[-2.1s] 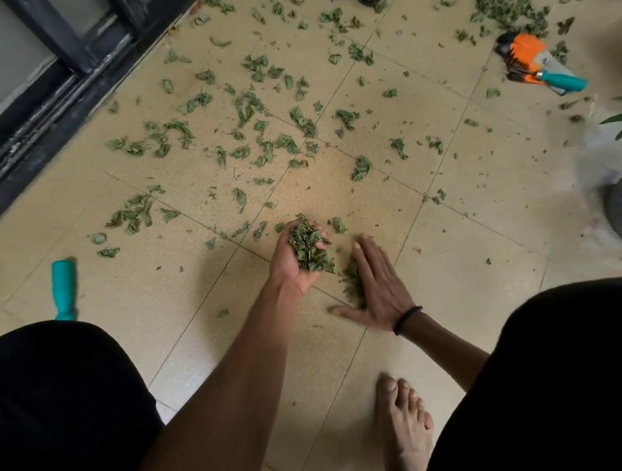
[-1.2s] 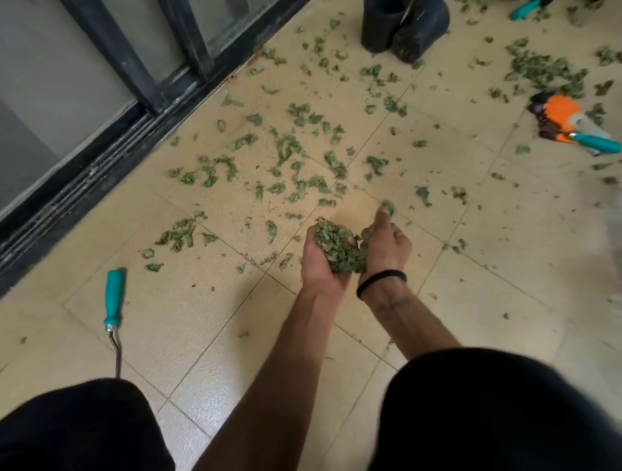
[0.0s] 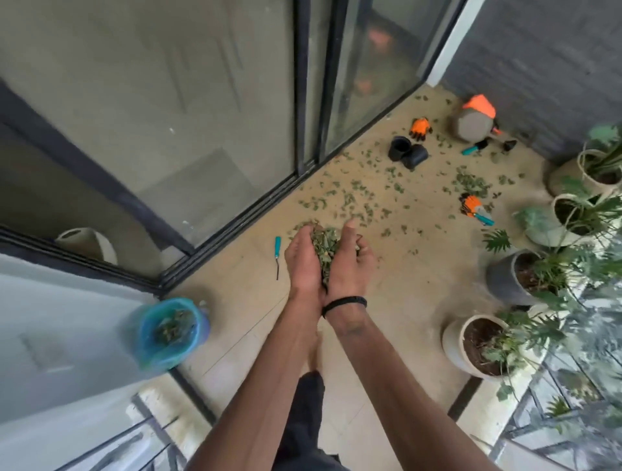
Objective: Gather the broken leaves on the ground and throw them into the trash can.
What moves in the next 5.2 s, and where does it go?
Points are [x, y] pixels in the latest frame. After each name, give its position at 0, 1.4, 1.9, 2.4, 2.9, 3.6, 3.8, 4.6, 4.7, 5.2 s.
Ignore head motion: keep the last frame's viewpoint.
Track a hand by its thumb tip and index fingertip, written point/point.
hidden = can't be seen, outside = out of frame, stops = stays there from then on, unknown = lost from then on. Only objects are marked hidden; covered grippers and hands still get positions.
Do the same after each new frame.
bunch of broken green leaves: [326, 248] [171, 325] [173, 326] [173, 326] [173, 326] [173, 326] hidden hidden hidden hidden
left hand: [314, 230]/[325, 235] [134, 322]/[150, 326] [99, 323]/[110, 328] [160, 298]/[173, 307] [292, 200]/[291, 208] [418, 188]/[419, 191] [403, 203]/[402, 206] [389, 218]/[387, 221] [384, 216]/[384, 217] [381, 224]/[382, 227]
right hand: [348, 220]/[336, 239] [156, 313]/[158, 321] unknown

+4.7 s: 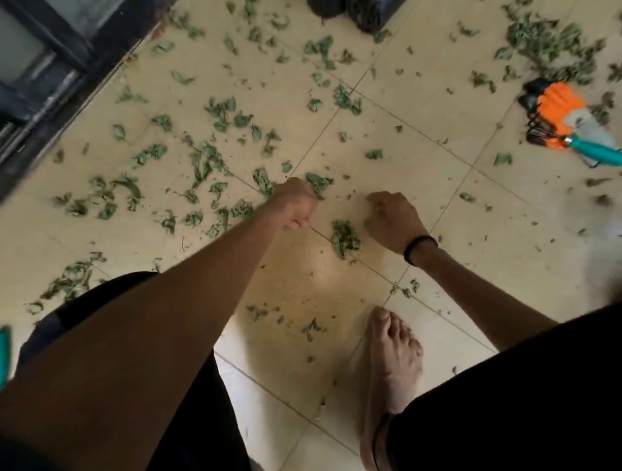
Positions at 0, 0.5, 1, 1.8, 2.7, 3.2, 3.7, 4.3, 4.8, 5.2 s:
bunch of broken green leaves: [345, 238] [339, 242] [286, 228] [190, 268] [191, 278] [202, 262] [176, 264] [118, 315] [108, 322] [121, 300]
left hand: [312, 201]/[313, 204] [304, 231]/[311, 235] [275, 210]/[294, 210] [177, 259]/[182, 255] [177, 269]/[183, 265] [174, 256]/[203, 244] [154, 254]/[177, 244] [102, 306]/[106, 303] [87, 312]/[97, 310] [99, 287]/[108, 287]
right hand: [364, 218]/[370, 200] [338, 255]/[337, 247] [288, 216]/[283, 208] [251, 165]/[255, 168] [236, 259]/[213, 209] [204, 234]/[201, 224] [139, 253]/[139, 244] [190, 321]/[180, 279] [196, 267]/[181, 262] [193, 234]/[192, 224]

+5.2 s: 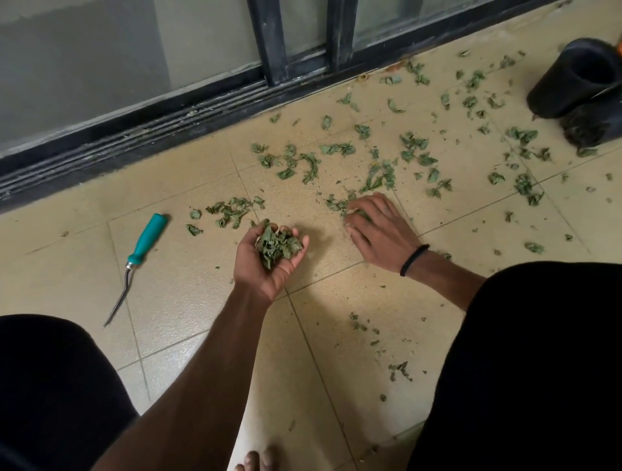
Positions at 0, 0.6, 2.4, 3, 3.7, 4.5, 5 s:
bunch of broken green leaves: [277, 246] [216, 164] [304, 244] [319, 228] [357, 204] [320, 198] [306, 178]
left hand: [271, 226]/[280, 230] [203, 145]/[209, 146] [292, 232]/[301, 232] [310, 210]/[318, 211] [354, 185]/[357, 183] [316, 181]/[321, 179] [302, 159]/[304, 158]
right hand: [353, 227]/[352, 218] [235, 235]/[231, 210] [369, 338]/[353, 327] [379, 293]/[354, 283] [520, 143]/[550, 139] [402, 85]/[422, 73] [352, 102]/[356, 104]

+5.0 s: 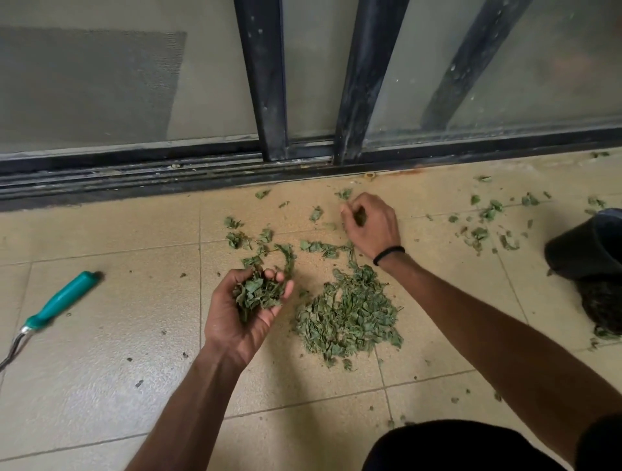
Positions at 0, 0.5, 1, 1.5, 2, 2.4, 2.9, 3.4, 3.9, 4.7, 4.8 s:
bunch of broken green leaves: [259, 293] [239, 297] [223, 301] [213, 302] [246, 300] [271, 291] [275, 296] [346, 278] [393, 261] hidden hidden
left hand: [260, 270]/[265, 267] [233, 274]/[235, 271] [211, 280]/[216, 279] [199, 286]/[202, 287] [236, 286]/[236, 288] [269, 277]/[270, 276] [271, 281]/[276, 280] [329, 273]/[344, 267] [405, 218]/[423, 208] unknown
right hand: [348, 205]/[352, 208] [323, 262]/[320, 256] [255, 208]/[258, 206] [238, 250]/[237, 219] [333, 290]/[327, 275] [326, 305]/[327, 261] [322, 299]/[329, 285] [348, 265]/[348, 267] [432, 215]/[414, 227] unknown

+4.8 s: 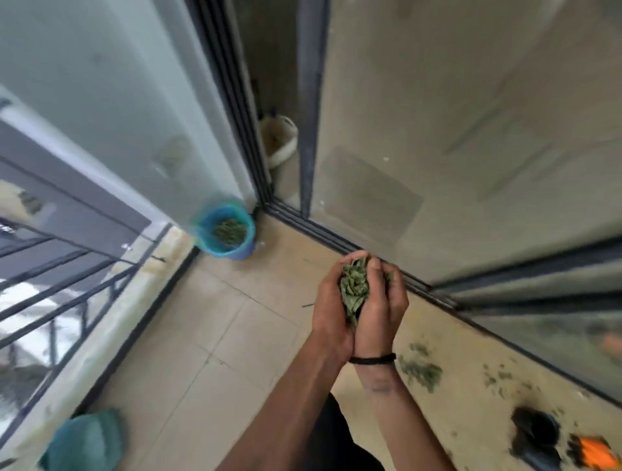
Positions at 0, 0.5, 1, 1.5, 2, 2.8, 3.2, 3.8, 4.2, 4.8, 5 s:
bunch of broken green leaves: [355, 286] [227, 254] [226, 223] [231, 228] [231, 228] hidden hidden hidden hidden hidden hidden
small bunch of broken green leaves: [421, 371] [421, 371] [421, 371] [421, 371] [421, 371] [421, 371] [421, 371] [424, 373] [418, 362] [424, 351] [426, 349]
left hand: [360, 267]/[365, 262] [206, 225]/[206, 222] [207, 200]/[216, 201] [203, 197]/[210, 201] [282, 234]/[283, 238] [442, 364]/[441, 365] [428, 352]/[425, 340] [425, 365]/[432, 360] [420, 355]/[425, 351] [433, 335]/[434, 335] [432, 338]/[433, 342]
right hand: [372, 264]/[363, 269] [208, 217]/[204, 223] [215, 198]/[216, 203] [235, 199]/[235, 208] [291, 263]/[289, 261] [459, 428]/[456, 423] [447, 397]/[447, 396] [416, 371]/[436, 378] [399, 356]/[427, 357] [416, 347]/[426, 343] [421, 346]/[423, 344]

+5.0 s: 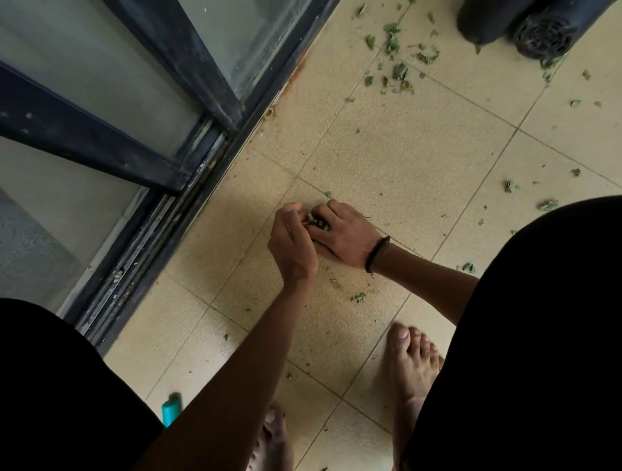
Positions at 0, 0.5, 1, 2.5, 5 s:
small bunch of broken green leaves: [317, 223] [369, 176] [426, 194] hidden hidden
left hand: [287, 210]/[299, 205] [317, 229]/[301, 206] [373, 207]/[344, 156] unknown
right hand: [307, 237]/[306, 224] [356, 145]/[353, 163] [409, 158]/[408, 176] unknown

